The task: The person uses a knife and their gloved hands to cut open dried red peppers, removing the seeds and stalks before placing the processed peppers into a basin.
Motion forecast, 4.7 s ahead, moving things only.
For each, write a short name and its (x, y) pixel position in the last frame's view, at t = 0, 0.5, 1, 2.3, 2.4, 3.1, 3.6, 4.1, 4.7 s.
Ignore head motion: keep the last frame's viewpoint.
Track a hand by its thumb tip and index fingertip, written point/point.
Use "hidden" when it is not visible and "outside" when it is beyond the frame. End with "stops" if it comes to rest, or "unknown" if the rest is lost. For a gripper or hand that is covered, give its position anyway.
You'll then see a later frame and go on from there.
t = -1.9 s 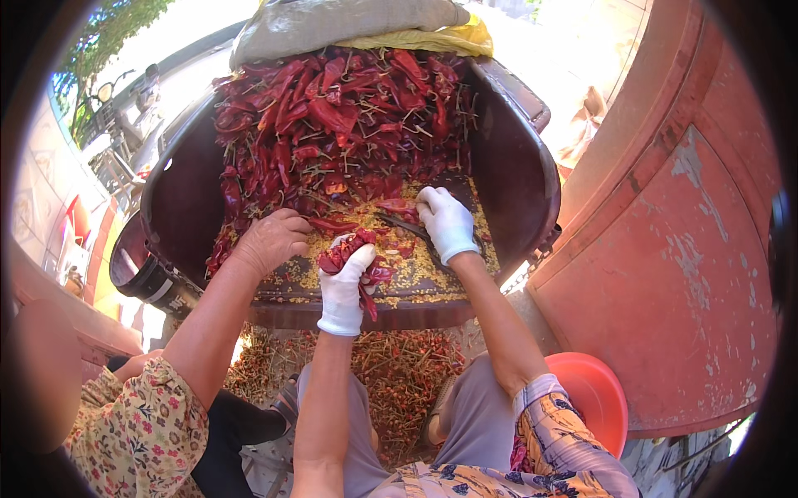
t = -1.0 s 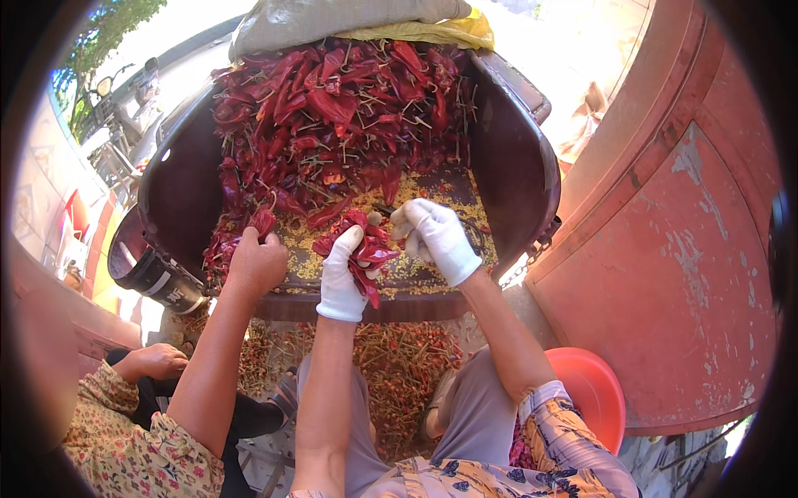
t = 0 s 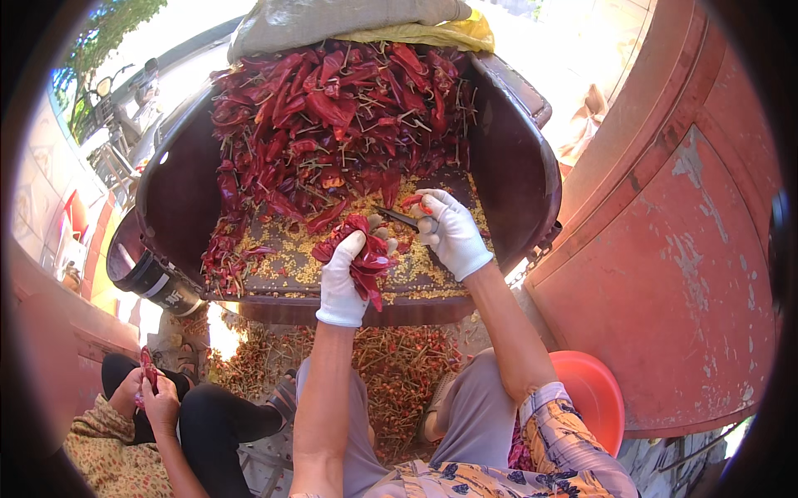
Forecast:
bunch of dried red peppers: (358, 253) (340, 252) (349, 250) (375, 271) (374, 271) (354, 269) (355, 270) (346, 266) (340, 229)
left hand: (353, 233)/(369, 223) (328, 231)/(338, 228) (351, 232)/(357, 226) (399, 272)/(398, 262) (398, 274)/(396, 263) (385, 266)/(383, 255) (386, 268)/(383, 258) (368, 258)/(360, 245) (363, 211)/(356, 197)
right hand: (429, 198)/(423, 194) (394, 198)/(391, 181) (386, 222)/(385, 212) (410, 236)/(391, 222) (411, 234)/(391, 220) (394, 259)/(393, 254) (397, 254)/(394, 255) (403, 243)/(395, 237) (365, 311)/(369, 282)

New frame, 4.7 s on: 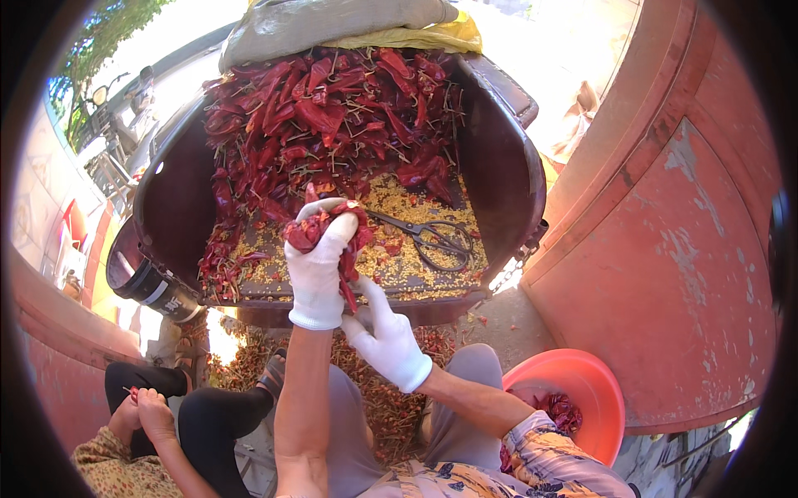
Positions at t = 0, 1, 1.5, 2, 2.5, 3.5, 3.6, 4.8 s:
bunch of dried red peppers: hidden hidden (422, 196) (385, 218) (388, 237) (386, 239) (385, 239) (352, 219)
left hand: (348, 216)/(342, 202) (380, 208)/(394, 201) (372, 221)/(377, 216) (392, 221)/(382, 199) (395, 246)/(395, 238) (385, 240)/(394, 238) (385, 240)/(393, 238) (363, 213)/(356, 198)
right hand: (355, 313)/(358, 285) (412, 206)/(415, 194) (419, 199)/(427, 190) (401, 230)/(398, 228) (400, 229)/(402, 225) (400, 220)/(397, 223) (402, 219)/(397, 223) (372, 238)/(373, 228)

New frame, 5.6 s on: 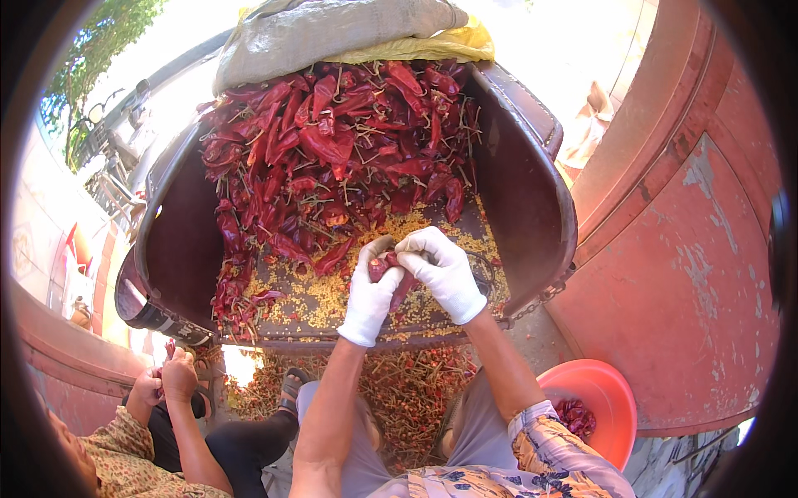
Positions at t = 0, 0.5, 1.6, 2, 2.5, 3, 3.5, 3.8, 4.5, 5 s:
dark metal scissors: (475, 271) (475, 271) (475, 271) (475, 271) (475, 271) (475, 271) (435, 261) (434, 261) (417, 289) (412, 288)
bunch of dried red peppers: (389, 269) (396, 276) (383, 260) (384, 267) (385, 276) (337, 262) (329, 265) (337, 265) (350, 277) (347, 277)
left hand: (400, 267)/(389, 236) (402, 269)/(403, 256) (377, 245)/(381, 234) (404, 264)/(395, 244) (399, 270)/(400, 265) (328, 242)/(333, 238) (324, 243)/(326, 241) (347, 247)/(345, 243) (375, 275)/(369, 265) (374, 281)/(370, 273)
right hand: (406, 256)/(406, 248) (433, 233)/(427, 235) (399, 271)/(397, 270) (403, 255)/(402, 243) (415, 242)/(412, 244) (410, 275)/(405, 274) (458, 270)/(459, 250) (460, 278)/(461, 248) (417, 313)/(423, 277) (410, 314)/(417, 275)

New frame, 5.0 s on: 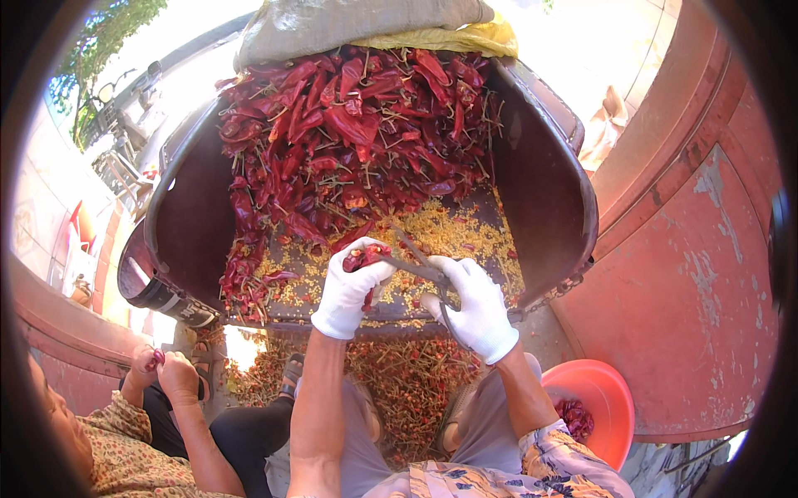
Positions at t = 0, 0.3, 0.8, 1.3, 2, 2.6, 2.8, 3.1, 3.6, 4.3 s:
dark metal scissors: (431, 274) (429, 278) (426, 287) (430, 305) (469, 343) (440, 238) (416, 237) (442, 248) stops
bunch of dried red peppers: (365, 260) (374, 266) (374, 272) (385, 290) (354, 276) (312, 255) (314, 258) (317, 255) (319, 258) (298, 256)
left hand: (392, 265)/(389, 257) (401, 270)/(397, 262) (402, 280)/(399, 270) (414, 304)/(410, 289) (369, 298)/(370, 283) (309, 235)/(313, 239) (313, 236)/(317, 239) (313, 235)/(319, 237) (322, 237)/(325, 238) (306, 237)/(299, 237)
right hand: (427, 300)/(436, 262) (422, 302)/(432, 264) (421, 311)/(430, 273) (425, 332)/(438, 293) (451, 358)/(457, 318) (459, 246)/(464, 231) (436, 250)/(435, 232) (418, 235)/(413, 222) (415, 293)/(402, 294) (373, 226)/(373, 219)

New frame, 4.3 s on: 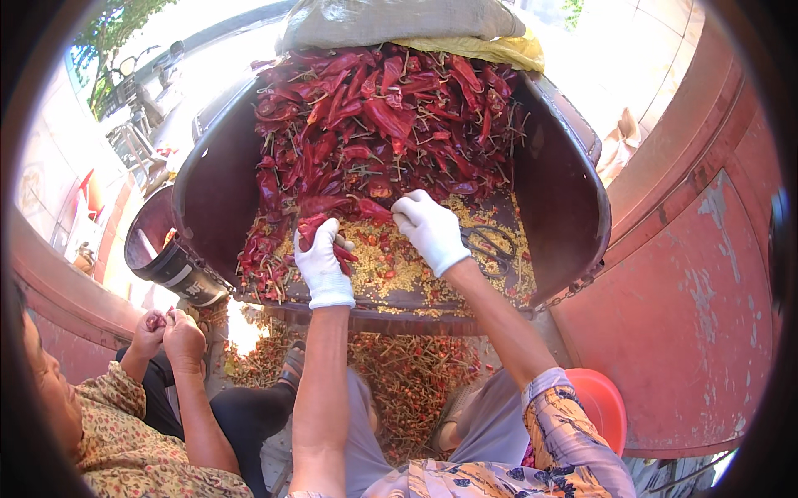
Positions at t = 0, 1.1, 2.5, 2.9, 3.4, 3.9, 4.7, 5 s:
bunch of dried red peppers: (323, 239) (409, 246) (413, 238) (419, 242) (419, 249) (405, 237) (386, 232) (382, 233)
left hand: (333, 221)/(326, 220) (430, 243)/(428, 243) (430, 231)/(421, 218) (440, 242)/(427, 230) (438, 248)/(437, 241) (428, 239)/(420, 225) (401, 230)/(398, 226) (401, 233)/(399, 229)
right hand: (398, 217)/(399, 211) (438, 224)/(436, 224) (439, 224)/(443, 218) (448, 225)/(446, 220) (451, 220)/(445, 220) (475, 242)/(470, 234) (483, 258)/(485, 228) (481, 282)/(481, 245)

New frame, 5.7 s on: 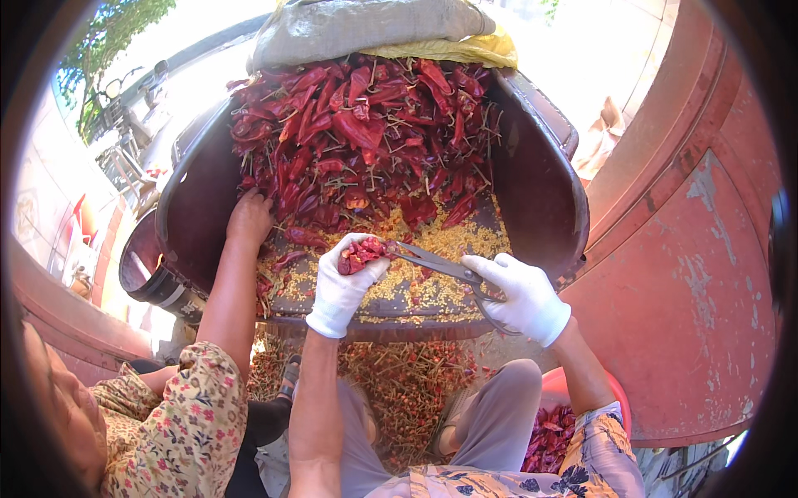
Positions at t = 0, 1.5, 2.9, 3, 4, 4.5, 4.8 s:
dark metal scissors: (456, 270) (460, 285) (440, 278) (441, 278) (446, 292) (437, 278) (433, 280)
bunch of dried red peppers: (364, 255) (375, 264) (380, 270) (380, 270) (385, 276) (361, 254) (361, 264)
left hand: (385, 263)/(378, 246) (396, 265)/(388, 254) (404, 272)/(404, 271) (404, 272)/(404, 271) (410, 282)/(413, 279) (376, 249)/(375, 248) (386, 257)/(379, 253)
right hand: (484, 297)/(470, 259) (480, 315)/(473, 273) (447, 309)/(453, 268) (447, 310)/(453, 269) (448, 323)/(453, 285) (447, 296)/(445, 268) (427, 228)/(441, 230)

